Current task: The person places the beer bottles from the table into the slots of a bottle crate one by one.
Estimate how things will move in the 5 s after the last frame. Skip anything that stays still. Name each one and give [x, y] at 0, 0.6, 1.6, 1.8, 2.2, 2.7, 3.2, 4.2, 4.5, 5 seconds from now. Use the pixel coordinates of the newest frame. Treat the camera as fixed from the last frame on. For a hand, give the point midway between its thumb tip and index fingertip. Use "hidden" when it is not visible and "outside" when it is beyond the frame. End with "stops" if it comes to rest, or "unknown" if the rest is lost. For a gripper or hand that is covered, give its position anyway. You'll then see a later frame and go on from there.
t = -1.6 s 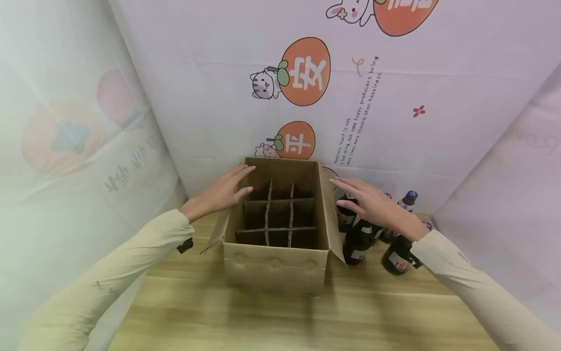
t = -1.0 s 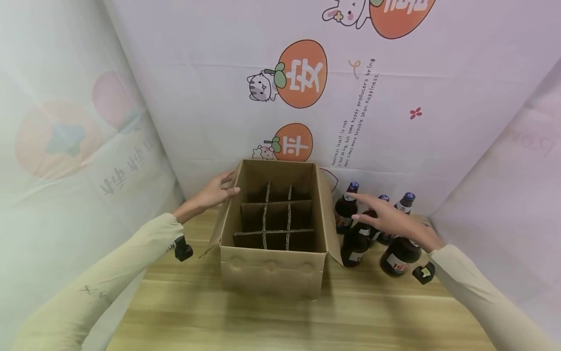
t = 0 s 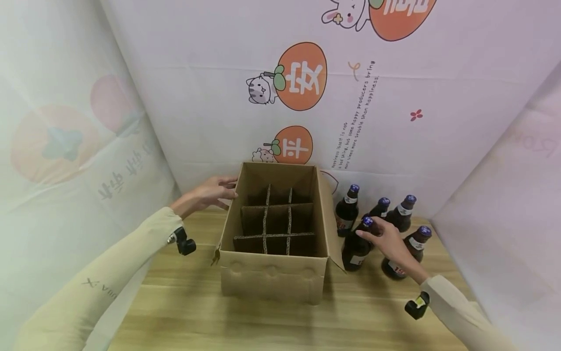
brown beer bottle with blue cap: [358, 246] [356, 246] [355, 244] [354, 244] [355, 240] [359, 229] [370, 210] [344, 152] [315, 150] [285, 165]
right hand: [367, 225] [365, 230] [364, 226] [364, 227] [369, 225] [376, 212] [387, 181] [360, 117] [328, 117] [291, 135]

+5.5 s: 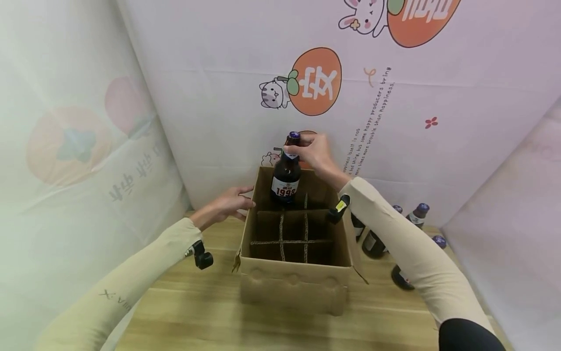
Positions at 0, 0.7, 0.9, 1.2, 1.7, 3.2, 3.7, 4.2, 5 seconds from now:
brown beer bottle with blue cap: [287, 175] [275, 181] [274, 181] [274, 188] [271, 201] stops
right hand: [291, 145] [279, 155] [278, 155] [277, 168] [273, 198] [286, 181] [300, 176] [316, 173] [349, 175]

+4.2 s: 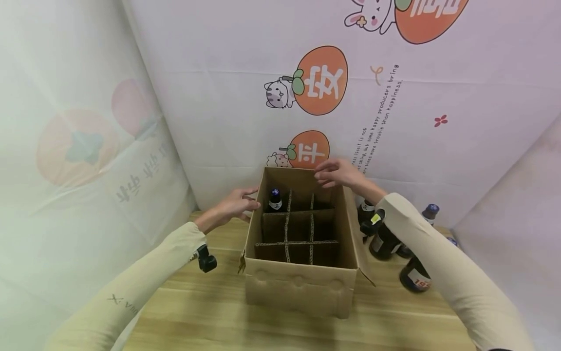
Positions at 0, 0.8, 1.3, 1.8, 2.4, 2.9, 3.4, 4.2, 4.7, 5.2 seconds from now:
right hand: [322, 173] [355, 175] [368, 183] [376, 189] [372, 201] [373, 200] [371, 201] [371, 203] stops

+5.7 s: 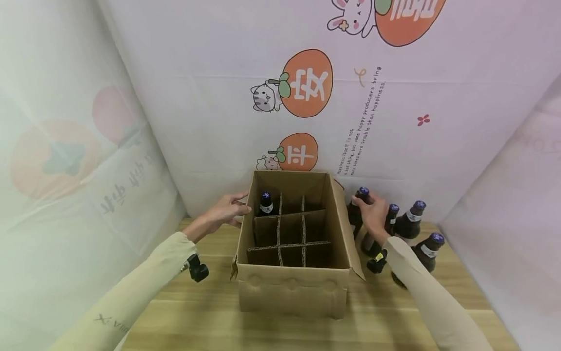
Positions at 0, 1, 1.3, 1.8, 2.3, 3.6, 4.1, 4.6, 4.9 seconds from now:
brown beer bottle with blue cap: [356, 212] [363, 189] [369, 179] [374, 170] [356, 159] [304, 173] [297, 181] [299, 181] [295, 187]
right hand: [363, 201] [375, 160] [384, 148] [390, 138] [374, 126] [311, 143] [307, 152] [309, 154] [299, 163]

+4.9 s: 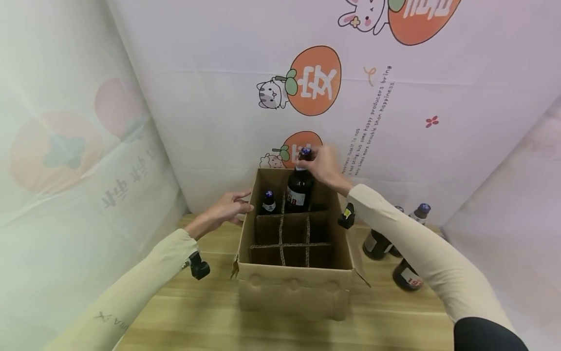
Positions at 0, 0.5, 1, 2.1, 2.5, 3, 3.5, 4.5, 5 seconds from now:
brown beer bottle with blue cap: [300, 186] [296, 191] [295, 195] [294, 201] stops
right hand: [304, 162] [300, 174] [303, 185] [297, 193] [299, 188] [314, 177] [362, 172] [389, 210] [387, 212]

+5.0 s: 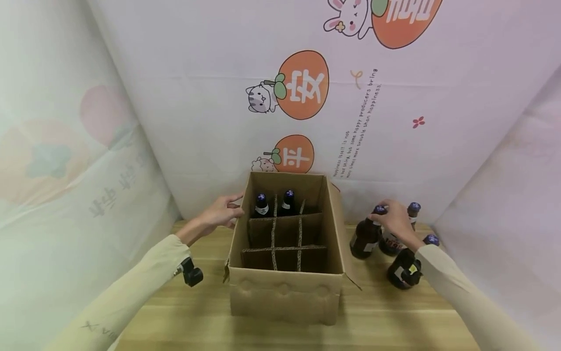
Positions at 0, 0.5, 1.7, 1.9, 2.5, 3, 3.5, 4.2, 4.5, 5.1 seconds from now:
brown beer bottle with blue cap: [367, 235] [366, 234] [365, 233] [365, 234] [365, 228] [368, 219] [369, 206] [368, 173] [358, 169] [337, 162]
right hand: [378, 212] [378, 212] [374, 211] [373, 210] [376, 200] [382, 186] [387, 170] [390, 132] [388, 127] [362, 119]

